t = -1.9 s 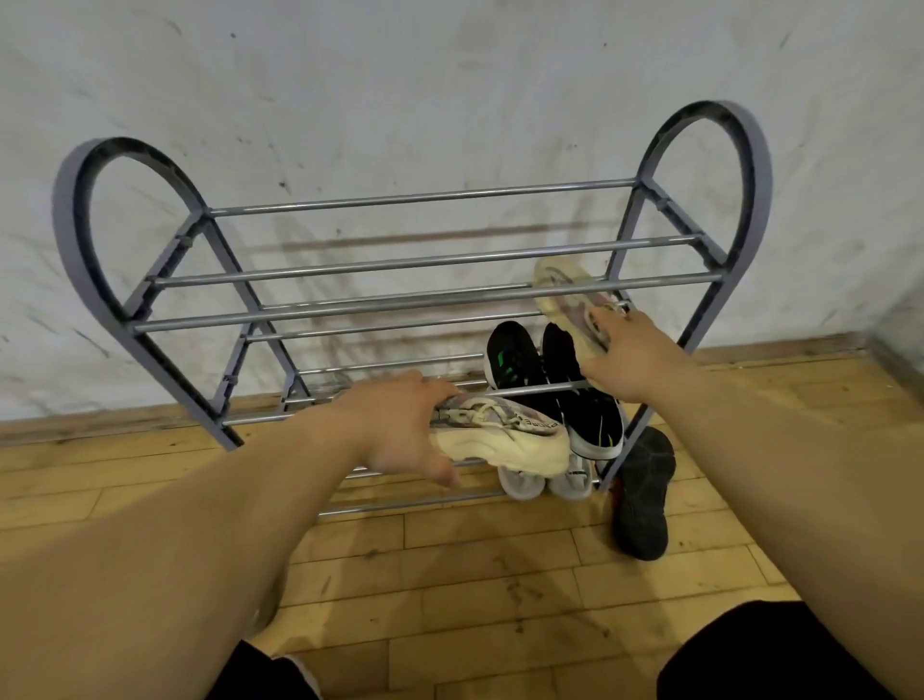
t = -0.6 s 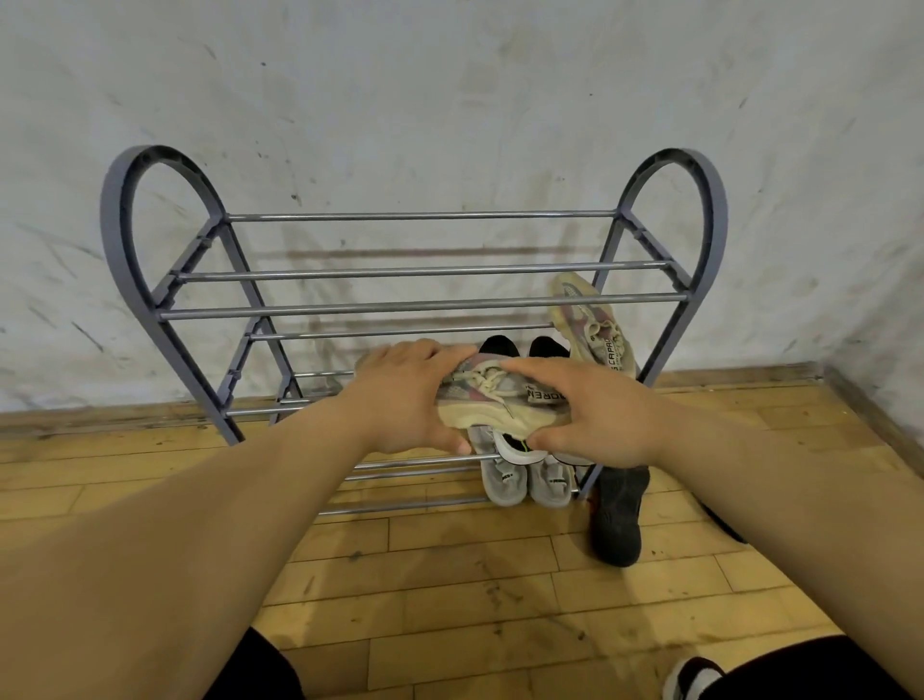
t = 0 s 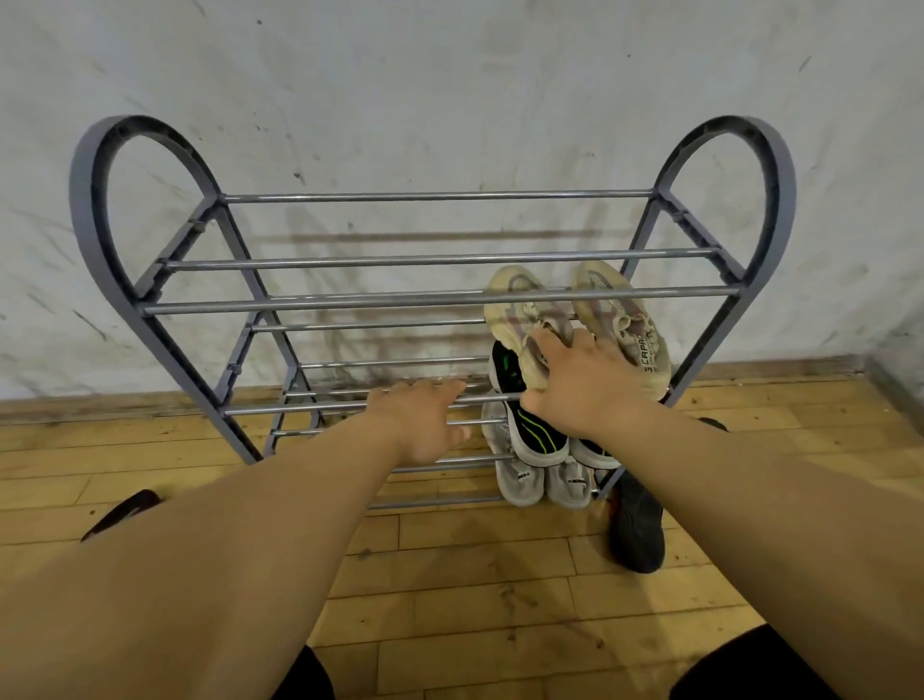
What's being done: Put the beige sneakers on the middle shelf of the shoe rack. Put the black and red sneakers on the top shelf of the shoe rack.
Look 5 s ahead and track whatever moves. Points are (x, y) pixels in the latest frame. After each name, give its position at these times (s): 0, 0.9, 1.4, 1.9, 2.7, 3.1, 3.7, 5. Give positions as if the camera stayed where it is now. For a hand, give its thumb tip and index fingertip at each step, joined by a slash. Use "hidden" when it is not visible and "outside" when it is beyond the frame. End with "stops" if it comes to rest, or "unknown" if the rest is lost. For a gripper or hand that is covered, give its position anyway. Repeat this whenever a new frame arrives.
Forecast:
beige chunky sneaker: (525, 318) (554, 324) (572, 354) stops
black and red sneaker: hidden hidden outside outside outside outside (545, 639) (513, 425)
black and red sneaker: (637, 522) (637, 522) (637, 522) (637, 522) (637, 522) (637, 522) (638, 485) (729, 414)
left hand: (470, 427)/(462, 377) (472, 451)/(464, 385) outside/(504, 670) outside outside/(619, 631) outside/(578, 636) (578, 667)/(519, 607) (517, 473)/(511, 286)
right hand: (524, 388)/(540, 334) (552, 413)/(558, 366) outside/(566, 666) outside (659, 597)/(669, 629) (646, 613)/(673, 606) (615, 538)/(651, 498) (904, 321)/(842, 298)

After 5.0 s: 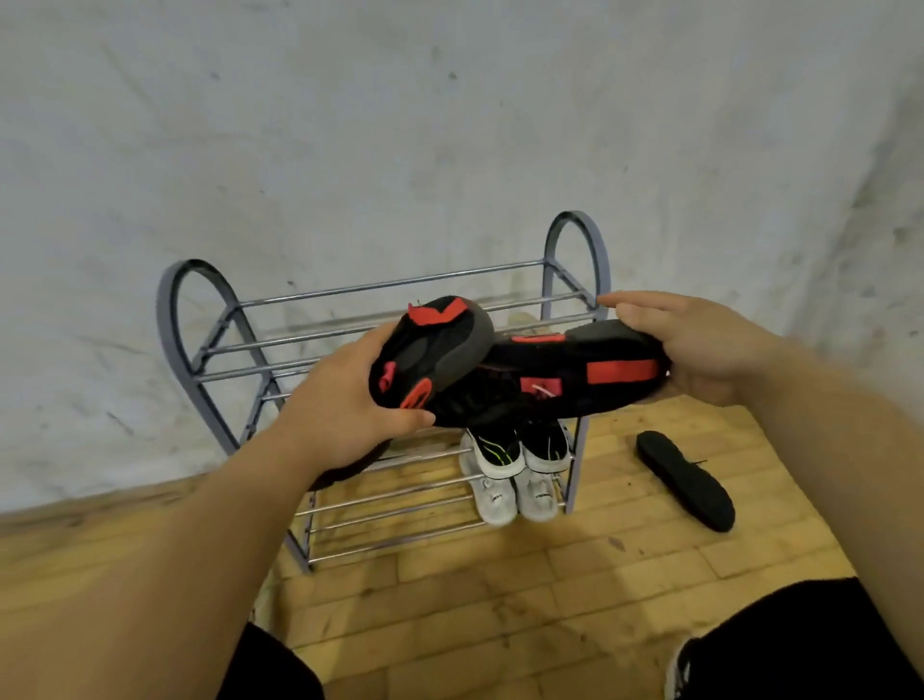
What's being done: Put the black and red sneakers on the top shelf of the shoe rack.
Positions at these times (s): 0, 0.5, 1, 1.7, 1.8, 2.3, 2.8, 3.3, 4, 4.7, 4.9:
black and red sneaker: (411, 372) (412, 338) (402, 332) (409, 332) (409, 334) (413, 335) (439, 359) (434, 298) (447, 291) (491, 273) (492, 275)
black and red sneaker: (556, 375) (483, 283) (485, 296) (518, 274) (527, 272) (534, 270) (533, 273) (533, 273) (534, 270) stops
left hand: (436, 421)/(419, 320) (442, 394)/(424, 296) (424, 384)/(411, 304) (437, 384)/(420, 306) (433, 386)/(419, 308) (433, 390)/(421, 311) (453, 419)/(467, 329) (433, 326)/(415, 289) (519, 343)/(485, 290) (514, 325)/(498, 284) (513, 325)/(496, 278)
right hand: (621, 309)/(596, 303) (549, 299)/(530, 297) (501, 302)/(544, 268) (517, 305)/(540, 270) (517, 303)/(551, 275) (539, 298)/(567, 280) (492, 399)/(459, 314) (448, 350)/(470, 310) (555, 291)/(560, 269) (567, 304)/(560, 279) (558, 306)/(556, 279)

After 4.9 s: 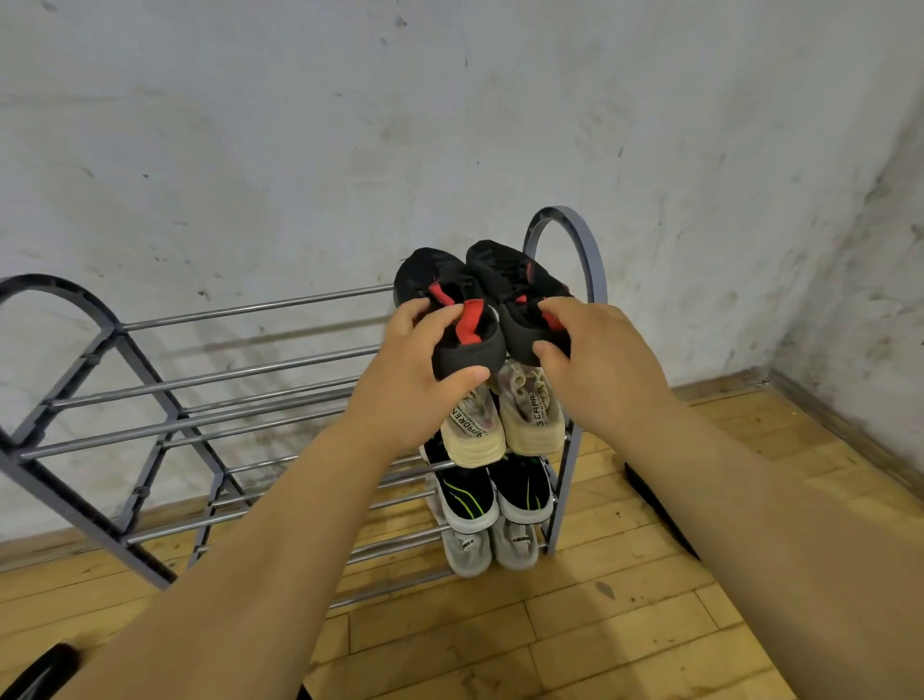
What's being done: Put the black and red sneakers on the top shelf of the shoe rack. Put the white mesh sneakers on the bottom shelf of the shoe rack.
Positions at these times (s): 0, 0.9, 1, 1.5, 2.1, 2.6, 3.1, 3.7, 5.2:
left hand: (482, 369)/(459, 300) (241, 451)/(224, 353) (71, 550)/(50, 429) outside outside unknown
right hand: (543, 340)/(540, 301) (354, 412)/(356, 362) (216, 485)/(223, 428) outside outside outside outside outside outside

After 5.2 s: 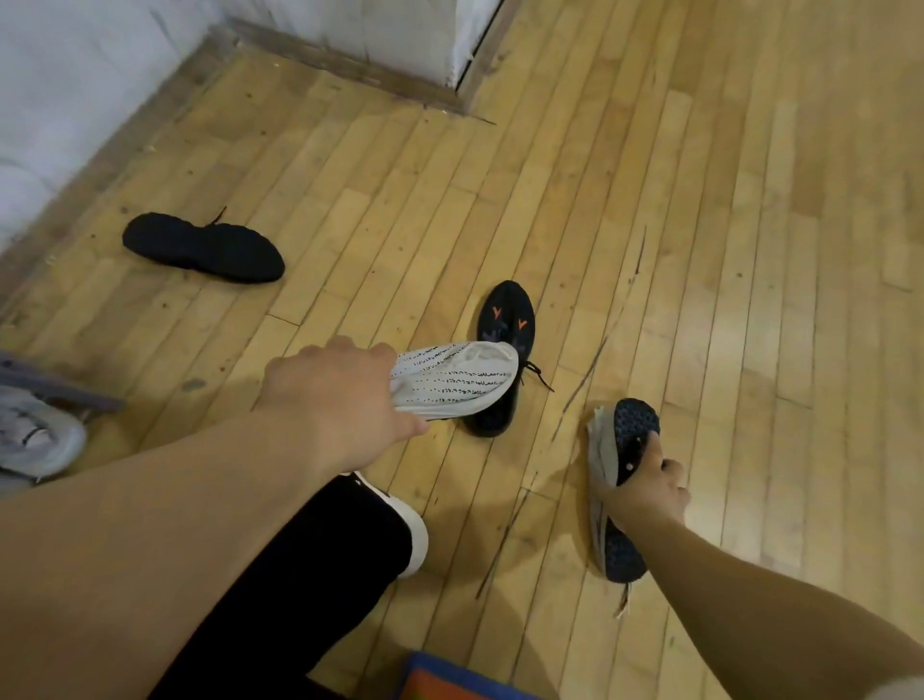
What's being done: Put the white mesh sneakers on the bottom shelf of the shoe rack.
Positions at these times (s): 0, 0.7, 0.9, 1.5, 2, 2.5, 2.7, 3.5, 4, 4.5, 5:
white mesh sneaker: (448, 380) (442, 412) (431, 417) (421, 399) (419, 414) hidden hidden hidden hidden hidden hidden
white mesh sneaker: (621, 488) (537, 503) (534, 506) (521, 480) (507, 503) outside hidden hidden hidden hidden hidden
left hand: (435, 414)/(387, 365) (424, 445)/(381, 385) (411, 448)/(370, 388) (408, 426)/(364, 376) (402, 439)/(362, 371) unknown
right hand: (599, 469)/(659, 433) (545, 505)/(541, 419) (577, 514)/(516, 440) (532, 533)/(554, 444) (489, 513)/(524, 439) outside unknown

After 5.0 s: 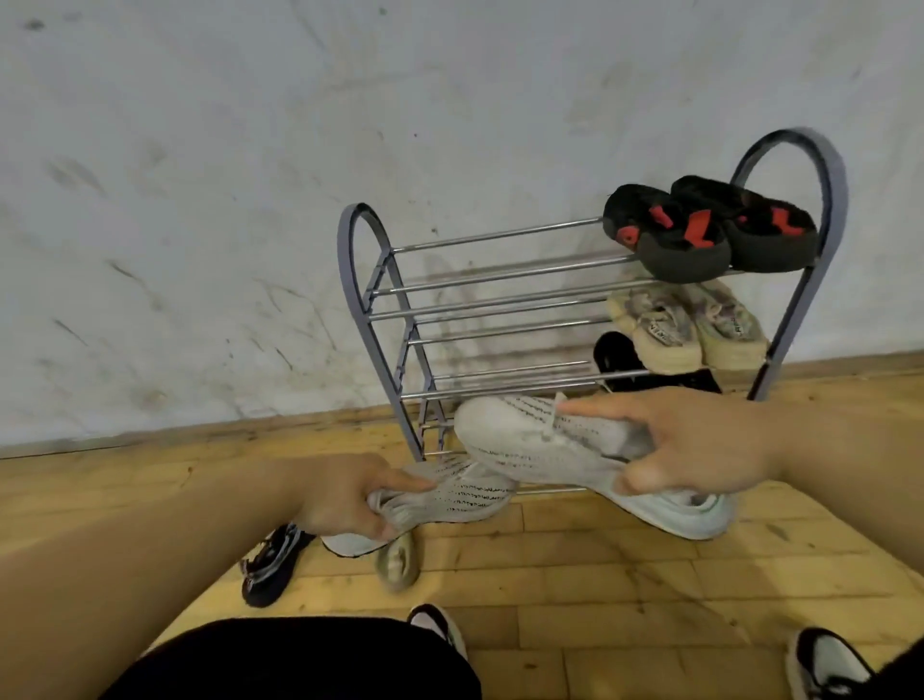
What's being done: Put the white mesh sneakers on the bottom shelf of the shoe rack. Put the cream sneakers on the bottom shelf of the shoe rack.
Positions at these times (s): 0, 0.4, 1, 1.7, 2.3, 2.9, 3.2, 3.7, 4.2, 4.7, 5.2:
white mesh sneaker: (433, 498) (456, 517) (471, 444) (461, 449) (459, 450) (460, 462) stops
white mesh sneaker: (585, 455) (566, 508) (516, 442) (521, 450) (493, 443) (495, 458) stops
cream sneaker with lime stripe: (399, 560) (399, 560) (399, 560) (399, 560) (399, 560) (365, 479) (219, 515) outside outside outside outside
left hand: (397, 527)/(432, 480) (444, 537)/(454, 499) (479, 476)/(473, 443) (467, 500)/(466, 462) (469, 519)/(460, 471) (383, 538)/(362, 511) (263, 596)/(235, 542) outside outside outside (138, 669)/(148, 646)
right hand: (622, 474)/(561, 400) (563, 519)/(556, 484) (505, 474)/(519, 433) (521, 473)/(533, 446) (485, 468)/(501, 447) (401, 515)/(405, 488) (276, 499)/(259, 449) (151, 639)/(123, 601) outside/(174, 697) outside (226, 501)/(179, 472)

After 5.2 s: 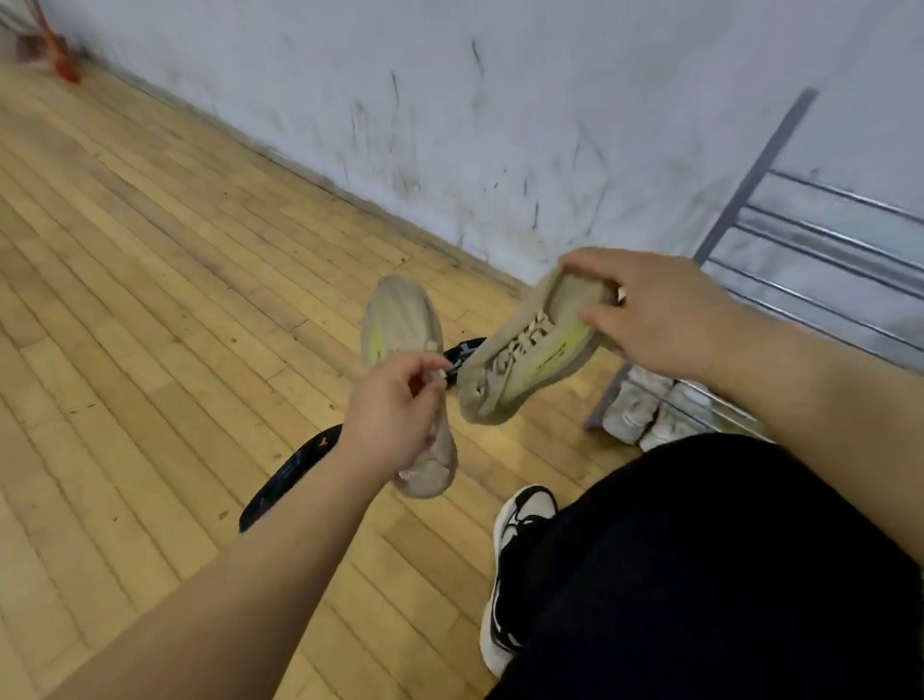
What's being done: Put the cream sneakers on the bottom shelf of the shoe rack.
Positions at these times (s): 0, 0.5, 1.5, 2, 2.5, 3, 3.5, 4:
cream sneaker with lime stripe: (534, 346) outside outside outside outside outside outside outside
cream sneaker with lime stripe: (407, 378) outside outside outside outside outside outside (705, 410)
left hand: (437, 377)/(450, 367) outside outside outside outside outside (922, 333)/outside (687, 395)/(701, 376)
right hand: (585, 304)/(558, 255) outside outside outside outside outside outside outside

